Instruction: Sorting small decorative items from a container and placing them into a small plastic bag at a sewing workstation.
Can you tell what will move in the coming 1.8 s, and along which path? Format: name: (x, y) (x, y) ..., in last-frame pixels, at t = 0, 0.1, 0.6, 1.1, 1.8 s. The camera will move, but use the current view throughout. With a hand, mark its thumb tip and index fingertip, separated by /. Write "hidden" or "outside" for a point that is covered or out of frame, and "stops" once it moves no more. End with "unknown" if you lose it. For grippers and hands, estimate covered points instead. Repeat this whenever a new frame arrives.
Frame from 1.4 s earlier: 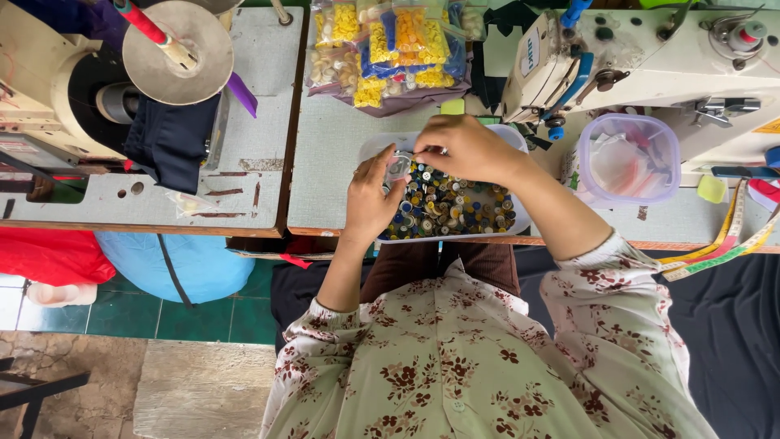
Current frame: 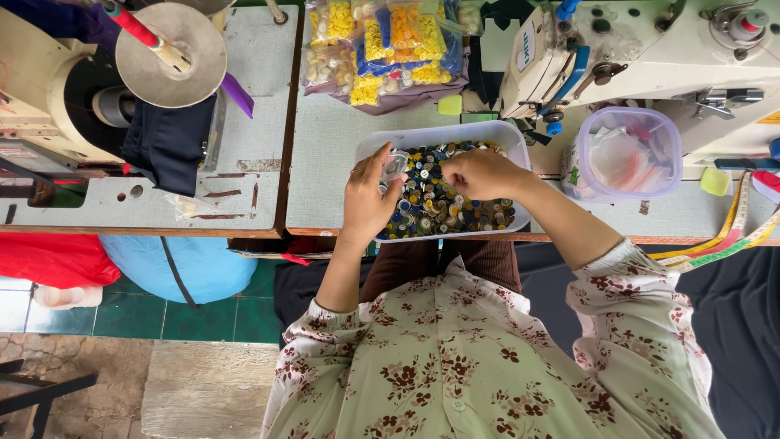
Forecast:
right hand: (458, 183)/(454, 185) (458, 184)/(456, 192) (434, 160)/(431, 167) (431, 182)/(427, 179) (440, 174)/(436, 176)

